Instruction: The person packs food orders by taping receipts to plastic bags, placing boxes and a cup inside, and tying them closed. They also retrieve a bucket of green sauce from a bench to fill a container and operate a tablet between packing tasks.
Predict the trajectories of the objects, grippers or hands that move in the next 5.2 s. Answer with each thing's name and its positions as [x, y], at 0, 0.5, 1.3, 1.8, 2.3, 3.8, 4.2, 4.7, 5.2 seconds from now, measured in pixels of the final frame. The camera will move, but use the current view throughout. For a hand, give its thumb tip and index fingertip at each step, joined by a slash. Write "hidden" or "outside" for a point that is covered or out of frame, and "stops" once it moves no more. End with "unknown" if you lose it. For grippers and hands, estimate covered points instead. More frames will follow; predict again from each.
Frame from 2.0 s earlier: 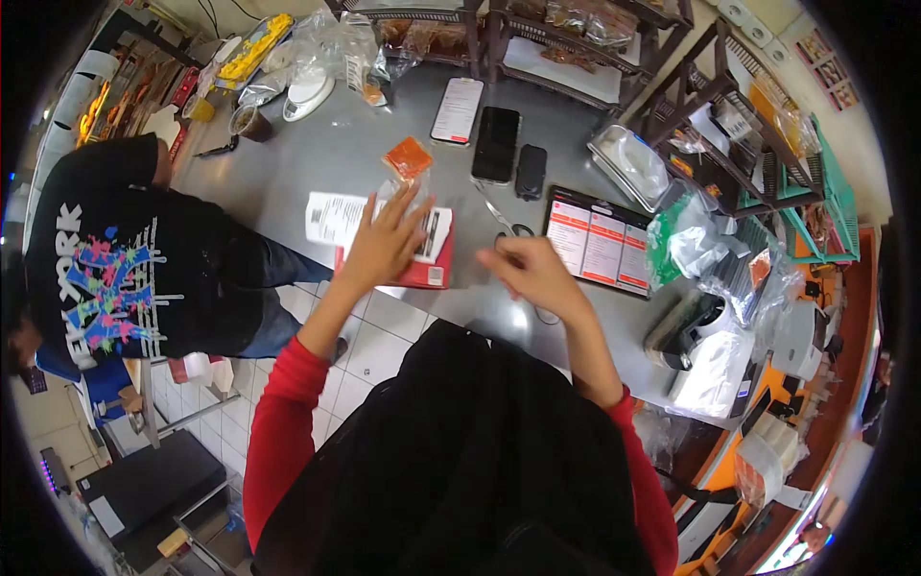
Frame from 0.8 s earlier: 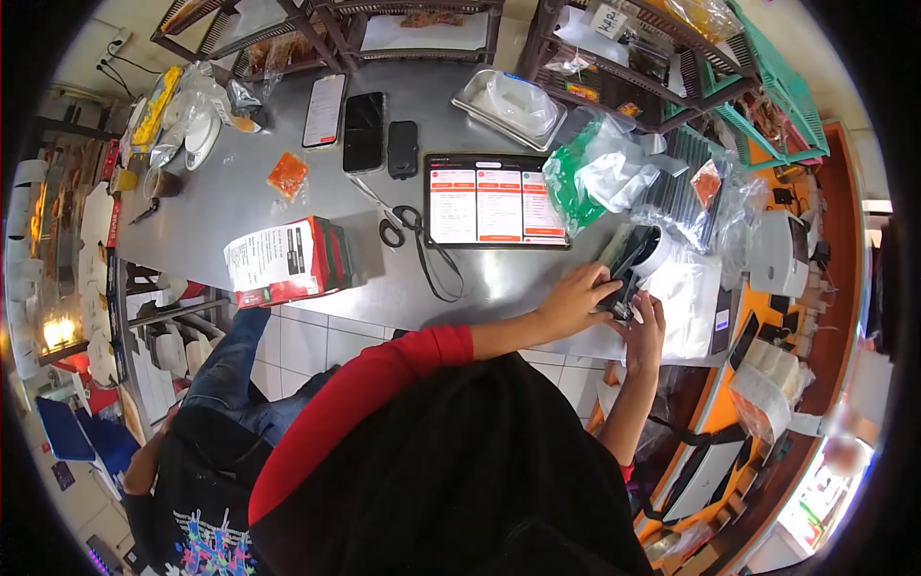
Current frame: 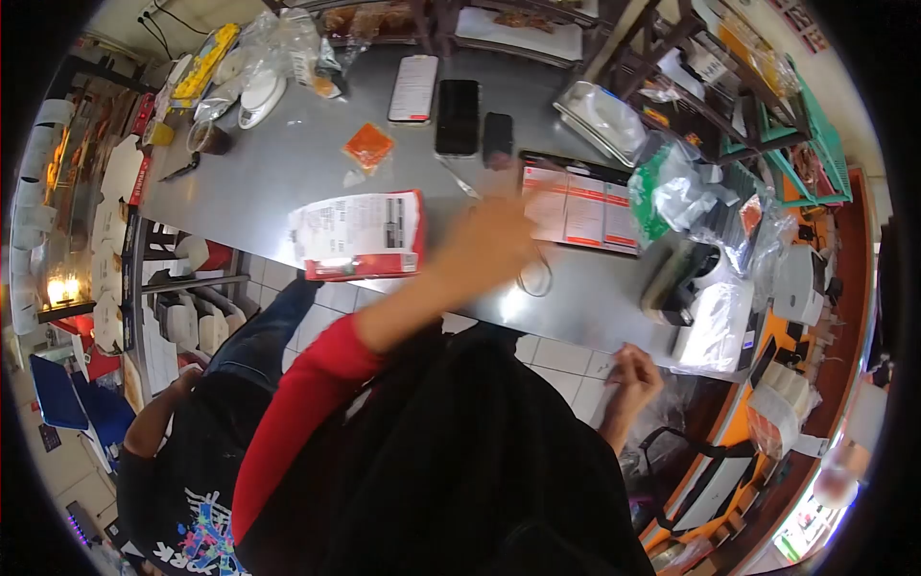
red food box with receipt: [363, 233] [368, 244] [357, 223] [373, 244] [398, 215] stops
clear plastic carrier bag: hidden hidden hidden hidden [729, 334] [782, 302] [807, 347] [799, 362] [674, 442]
left hand: [545, 274]/[562, 226] [340, 296]/[315, 248] [338, 270]/[331, 233] [287, 263]/[325, 254] [349, 253]/[353, 231] [732, 347]/[736, 319] [793, 323]/[792, 309] [777, 362]/[773, 354] [691, 448]/[684, 429]
right hand: [621, 350]/[620, 347] [343, 313]/[427, 257] [402, 314]/[413, 304] [356, 308]/[359, 297] [728, 324]/[732, 314] [792, 296]/[791, 296] [846, 343]/[845, 342] [830, 377]/[831, 379] [668, 450]/[694, 431]

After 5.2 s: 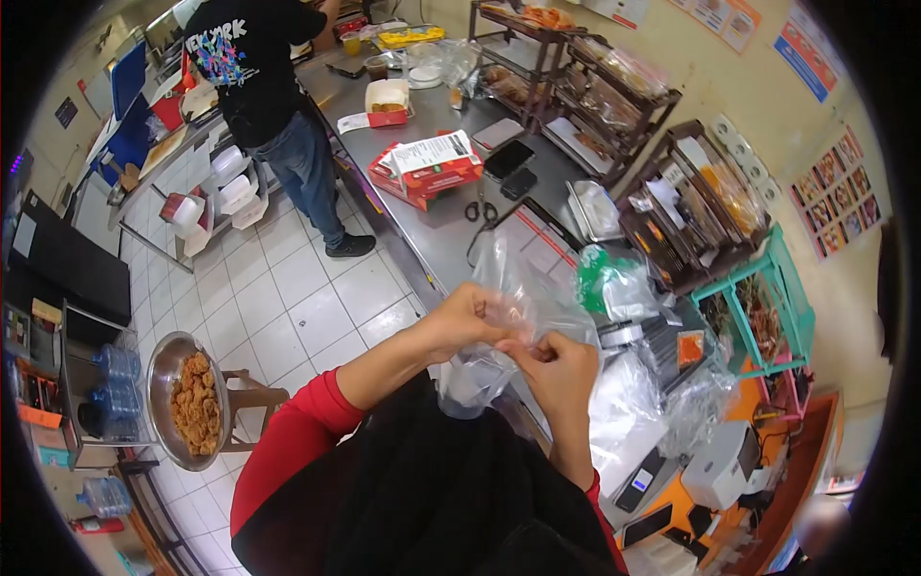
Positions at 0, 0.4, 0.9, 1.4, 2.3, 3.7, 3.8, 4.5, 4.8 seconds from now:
red food box with receipt: [436, 160] [436, 160] [436, 160] [436, 160] [436, 160] [436, 160] [436, 160] [441, 112] [394, 137]
red food box with rooster logo: [393, 174] [393, 174] [393, 174] [393, 174] [412, 173] [409, 146] [403, 120] [403, 120] hidden
clear plastic carrier bag: [511, 317] [417, 233] [373, 187] [358, 164] [356, 157] [398, 143] [402, 136] [396, 134] [393, 127]
left hand: [526, 332]/[526, 325] [369, 208]/[355, 206] [311, 163]/[288, 161] [327, 145]/[328, 130] [323, 143]/[327, 130] [369, 104]/[378, 97] [369, 99]/[379, 92] [371, 106]/[376, 109] [360, 91]/[373, 98]
right hand: [502, 347]/[538, 362] [471, 246]/[488, 256] [436, 180]/[443, 177] [400, 145]/[379, 110] [395, 181]/[407, 142] [428, 199]/[422, 174] [434, 178]/[423, 164] [435, 91]/[456, 90] [393, 158]/[421, 102]

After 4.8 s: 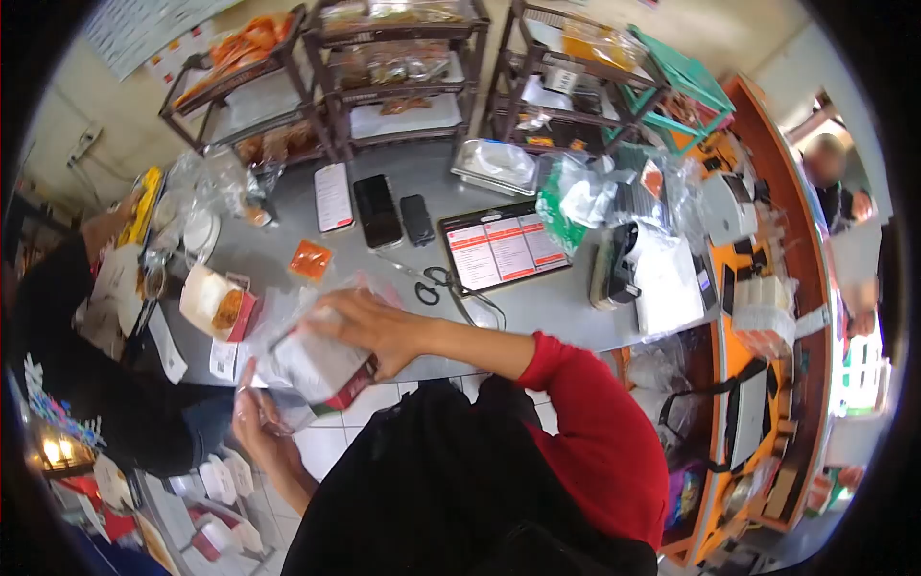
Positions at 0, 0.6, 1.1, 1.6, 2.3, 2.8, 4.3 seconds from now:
red food box with receipt: [325, 364] [339, 340] [339, 340] [339, 340] [339, 340] [339, 340] [352, 303]
clear plastic carrier bag: [305, 357] [331, 339] [329, 346] [329, 346] [329, 346] [321, 370] [329, 303]
small clear plastic glove: hidden hidden [628, 158] [672, 178] [683, 110] hidden hidden
stack of clear plastic gloves: [586, 194] [586, 194] [586, 194] [602, 184] [580, 191] stops
left hand: [241, 390]/[250, 366] [222, 382]/[224, 371] [597, 199]/[593, 186] [604, 169]/[602, 168] [450, 357]/[412, 388] [229, 405]/[239, 413] [277, 252]/[291, 293]
right hand: [363, 384]/[311, 316] [535, 198]/[527, 186] [630, 151]/[635, 147] [675, 170]/[674, 164] [679, 128]/[673, 118] [278, 387]/[276, 379] [417, 321]/[423, 275]

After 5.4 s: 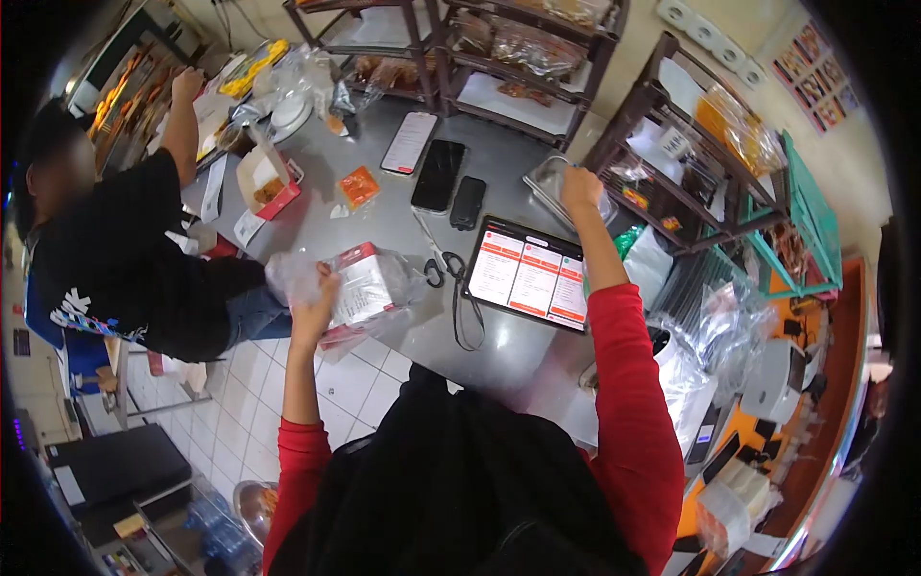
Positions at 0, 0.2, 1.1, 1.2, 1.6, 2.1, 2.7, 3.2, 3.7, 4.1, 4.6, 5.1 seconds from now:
red food box with receipt: [360, 287] [356, 293] [355, 310] [357, 310] [351, 299] [346, 299] [347, 298] [348, 300] [362, 304] [343, 306] stops
clear plastic carrier bag: [350, 291] [349, 298] [353, 309] [354, 304] [346, 285] [347, 293] [344, 291] [342, 296] [348, 303] [331, 305] stops
left hand: [326, 279]/[330, 276] [323, 312]/[320, 286] [303, 302]/[305, 286] [308, 295]/[311, 284] [311, 282]/[313, 280] [311, 295]/[316, 281] [318, 293]/[319, 279] [315, 299]/[313, 285] [308, 312]/[285, 279] [294, 318]/[304, 307] stops
right hand: [570, 176]/[569, 177] [579, 184]/[580, 185] [319, 279]/[314, 269] [318, 276]/[313, 259] [306, 294]/[305, 290] [335, 290]/[333, 286] [333, 285]/[332, 280] [329, 286]/[331, 280] [485, 250]/[486, 247] [528, 249]/[523, 243] [514, 279]/[511, 268] [518, 296]/[510, 281]

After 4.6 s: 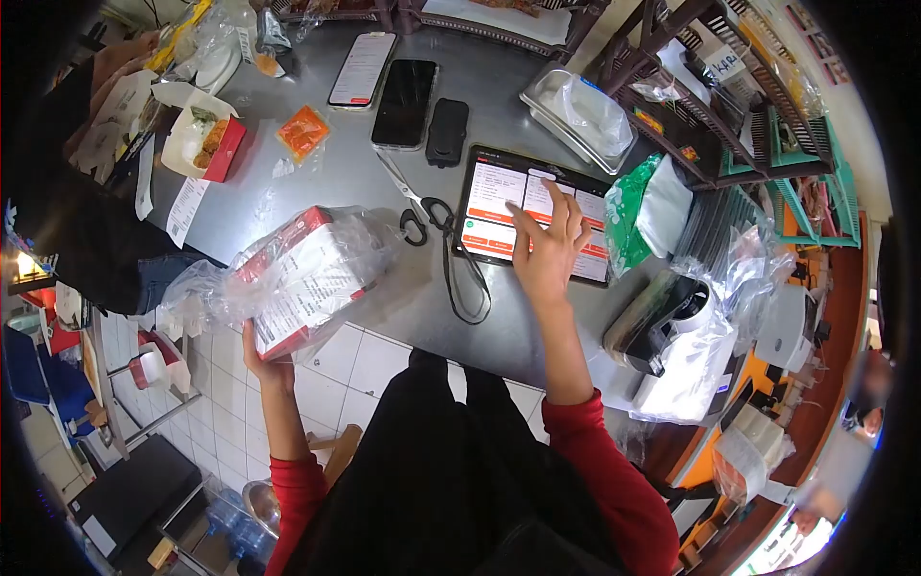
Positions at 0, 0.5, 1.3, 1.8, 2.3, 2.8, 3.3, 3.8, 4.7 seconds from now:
red food box with receipt: [302, 284] [301, 285] [298, 286] [310, 283] [291, 293] [291, 324] hidden hidden [783, 460]
clear plastic carrier bag: [288, 285] [290, 286] [286, 286] [295, 285] [280, 292] [274, 314] hidden hidden [785, 457]
left hand: [241, 323]/[256, 301] [242, 326]/[258, 305] [243, 326]/[260, 305] [248, 324]/[263, 303] [239, 316]/[272, 290] [225, 299]/[257, 275] unknown
right hand: [522, 226]/[517, 213] [530, 250]/[519, 231] [526, 247]/[515, 233] [499, 255]/[494, 226] [311, 258]/[332, 219] [312, 505]/[297, 433] [561, 252]/[556, 221] [530, 383]/[539, 334] [762, 481]/[765, 450]

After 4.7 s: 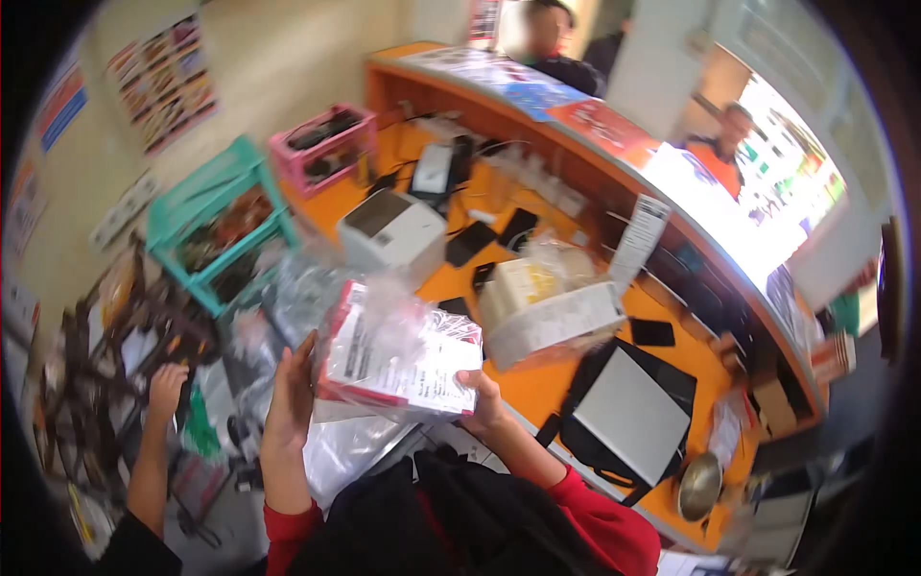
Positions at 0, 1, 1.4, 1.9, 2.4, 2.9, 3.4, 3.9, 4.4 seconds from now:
red food box with receipt: [401, 353] [535, 410] [546, 419] hidden hidden hidden hidden hidden hidden
clear plastic carrier bag: [396, 350] [530, 405] [546, 419] hidden hidden hidden hidden hidden hidden
left hand: [286, 352]/[318, 334] [503, 418]/[517, 418] [529, 493]/[524, 469] outside outside outside unknown
right hand: [458, 377]/[434, 352] [536, 469]/[552, 460] [555, 500]/[568, 496] [494, 571]/[504, 558] outside outside unknown

